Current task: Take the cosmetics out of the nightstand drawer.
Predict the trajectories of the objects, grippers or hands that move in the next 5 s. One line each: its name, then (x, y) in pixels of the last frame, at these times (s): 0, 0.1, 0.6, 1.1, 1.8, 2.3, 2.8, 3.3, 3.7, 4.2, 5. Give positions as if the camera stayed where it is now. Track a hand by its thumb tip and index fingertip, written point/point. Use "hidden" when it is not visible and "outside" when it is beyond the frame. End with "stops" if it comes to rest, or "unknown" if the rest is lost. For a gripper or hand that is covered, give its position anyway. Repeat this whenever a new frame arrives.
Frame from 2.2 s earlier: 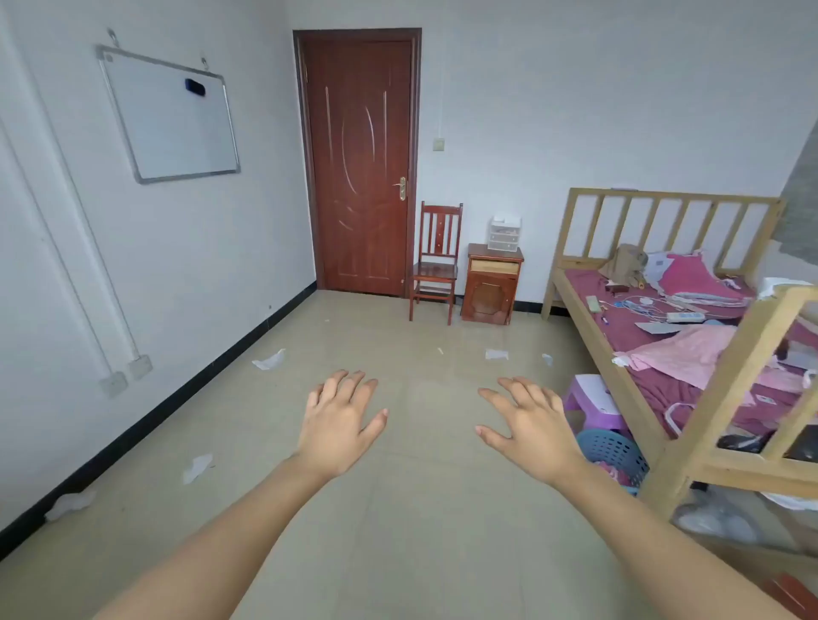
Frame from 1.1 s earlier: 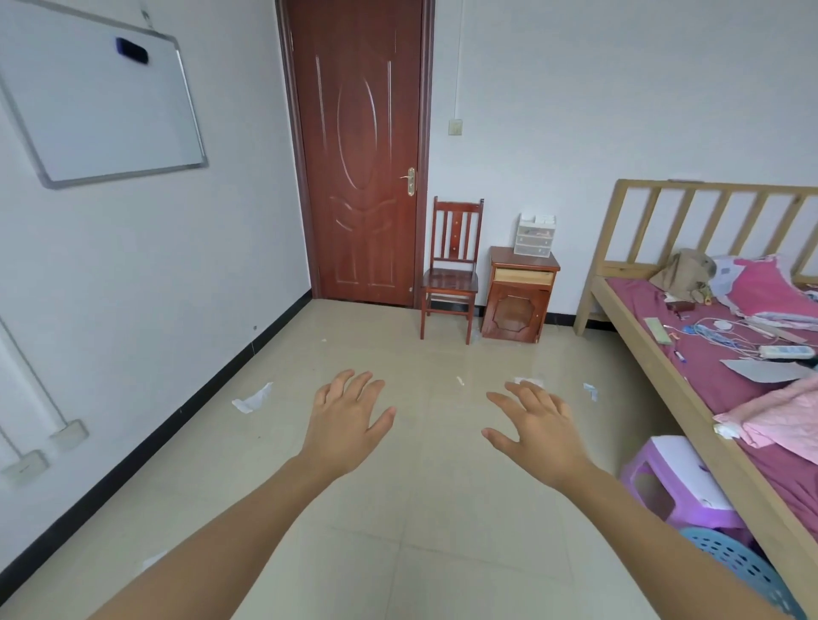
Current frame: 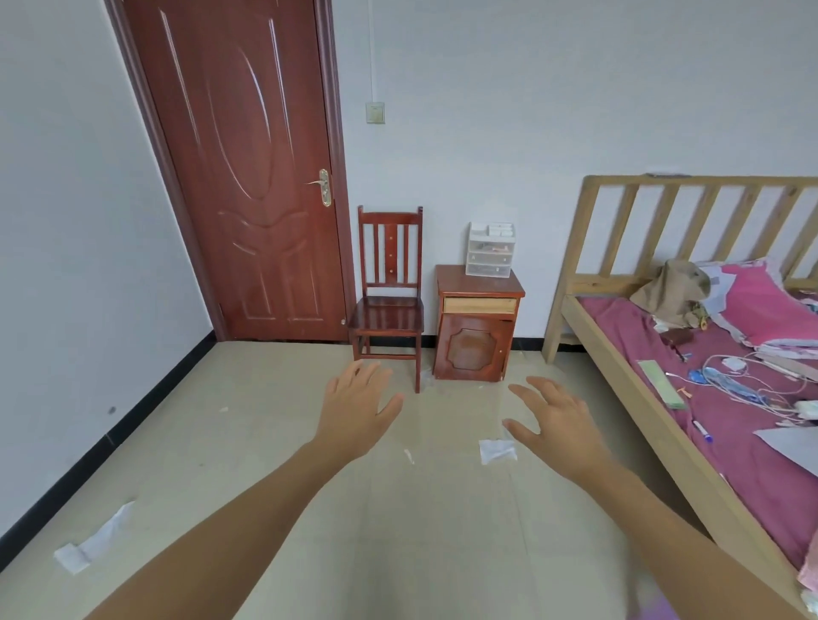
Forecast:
left hand: (400, 393)/(390, 368) (408, 372)/(397, 352) (424, 285)/(415, 284) (452, 255)/(444, 255) (465, 236)/(457, 238) (471, 233)/(466, 234) (479, 247)/(479, 254) (476, 234)/(477, 244) (480, 236)/(478, 247) (485, 234)/(484, 244) (480, 238)/(474, 235)
right hand: (504, 414)/(507, 377) (502, 394)/(504, 363) (475, 303)/(481, 293) (482, 260)/(487, 265) (495, 240)/(498, 247) (493, 233)/(498, 240) (502, 238)/(504, 239) (498, 238)/(499, 244) (498, 238)/(494, 247) (501, 237)/(499, 246) (501, 244)/(500, 243)

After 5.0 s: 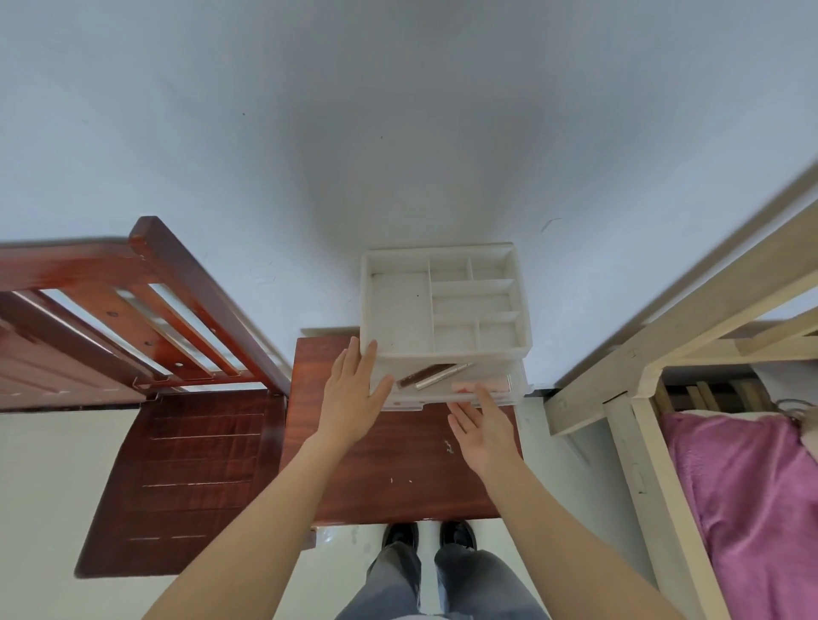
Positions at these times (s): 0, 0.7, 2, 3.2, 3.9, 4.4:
clear plastic organizer drawer: (447, 382) (451, 415) (447, 421) (447, 421) (448, 395) (439, 367)
blue and dark red cosmetic tubes: (422, 375) (422, 375) (432, 410) (348, 436) (372, 438) (358, 353)
silver pen and pink cosmetic tube: (465, 381) (465, 381) (469, 431) (506, 434) (498, 398) (476, 361)
left hand: (389, 371)/(372, 334) (391, 399)/(386, 363) (427, 415)/(427, 401) (363, 432)/(367, 438) (379, 421)/(388, 429) (372, 372)/(376, 374)
right hand: (467, 387)/(463, 389) (475, 444)/(478, 439) (487, 427)/(473, 410) (515, 455)/(517, 470) (496, 415)/(510, 430) (484, 378)/(482, 385)

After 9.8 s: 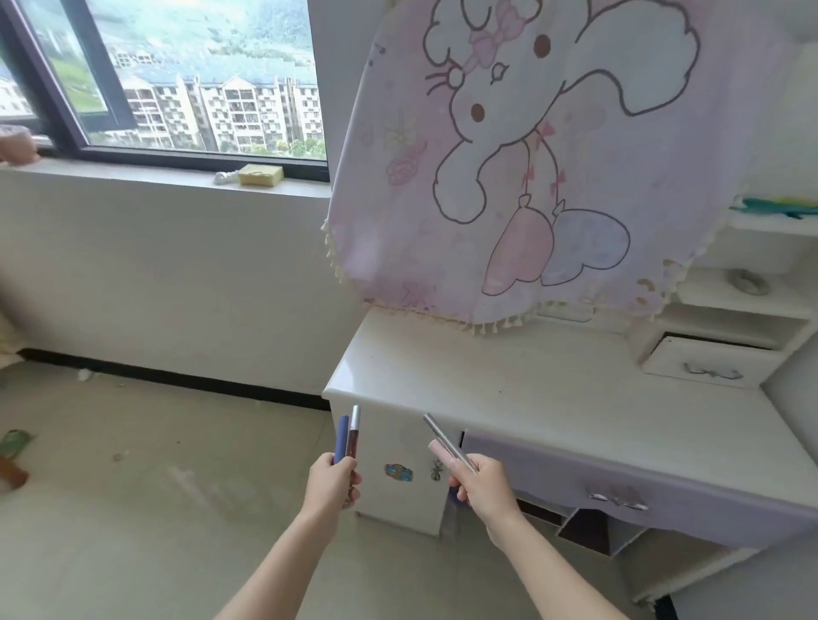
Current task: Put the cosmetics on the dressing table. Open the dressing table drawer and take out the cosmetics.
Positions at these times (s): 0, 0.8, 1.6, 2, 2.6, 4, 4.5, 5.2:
blue and dark red cosmetic tubes: (346, 440) (361, 334) (383, 335) (387, 342) stops
silver pen and pink cosmetic tube: (450, 447) (407, 327) (401, 330) (401, 339) (397, 348) stops
left hand: (349, 471)/(350, 469) (358, 347)/(360, 343) (376, 343)/(380, 343) (378, 345)/(374, 343) (378, 344)/(374, 344) (562, 481)/(567, 487) (585, 495)/(594, 496) (595, 507)/(593, 505)
right hand: (436, 446)/(460, 479) (400, 329)/(406, 339) (397, 329)/(397, 342) (403, 343)/(401, 350) (408, 352)/(416, 354) (648, 509)/(654, 517) (638, 505)/(639, 501) (643, 509)/(643, 504)

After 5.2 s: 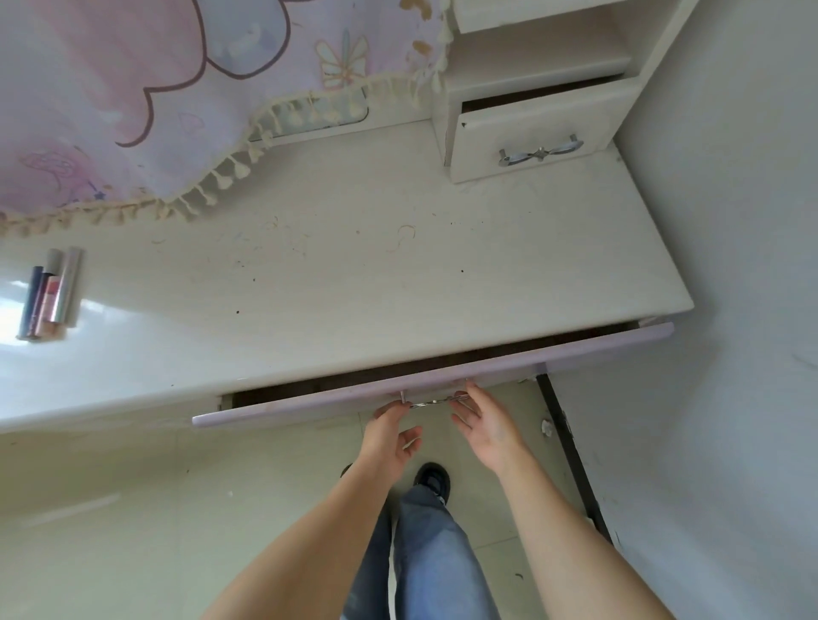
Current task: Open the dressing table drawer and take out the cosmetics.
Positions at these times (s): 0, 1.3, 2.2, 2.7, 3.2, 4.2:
wide lilac-fronted drawer: (435, 385) (461, 484) (444, 491) stops
left hand: (406, 408)/(407, 403) (355, 497)/(355, 503) (362, 499)/(358, 504) (345, 520)/(359, 537) (309, 464)/(300, 441) (326, 451)/(321, 442)
right hand: (462, 387)/(460, 384) (515, 460)/(486, 460) (471, 463)/(481, 460) (450, 477)/(489, 460) (363, 447)/(379, 426) (360, 435)/(373, 422)

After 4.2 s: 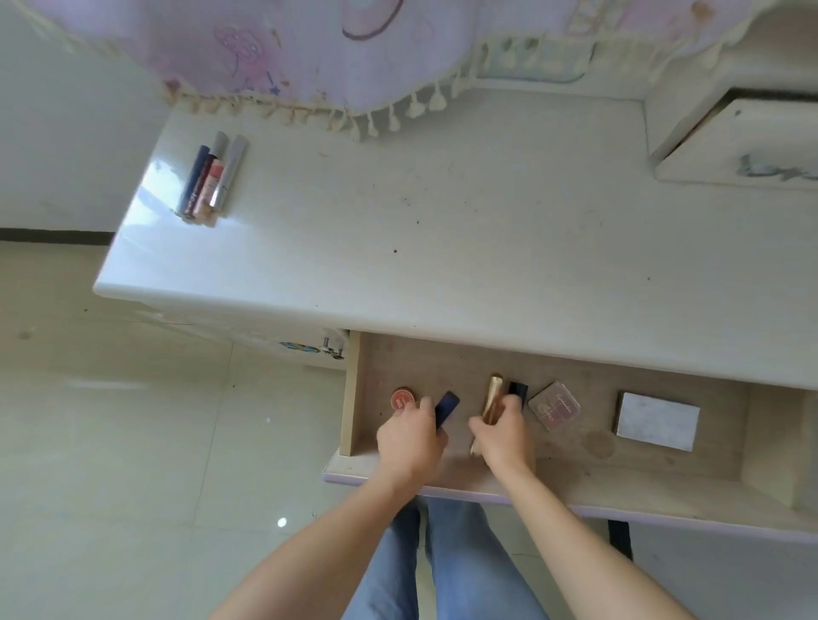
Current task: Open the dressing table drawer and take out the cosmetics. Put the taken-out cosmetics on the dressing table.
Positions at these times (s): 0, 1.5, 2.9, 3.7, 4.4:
navy lipstick: (442, 410) (245, 181) (228, 180) (239, 189) (239, 189)
gold mascara tube: (487, 412) (288, 213) (274, 198) stops
foundation bottle with black cap: (515, 404) (515, 404) (515, 404) (515, 404) (513, 425)
left hand: (436, 420)/(428, 409) (243, 195)/(237, 201) (230, 247)/(220, 219) (405, 408)/(403, 401) (420, 415)/(413, 397)
right hand: (474, 415)/(488, 407) (278, 212)/(295, 205) (344, 229)/(357, 220) (527, 391)/(527, 380) (521, 422)/(530, 401)

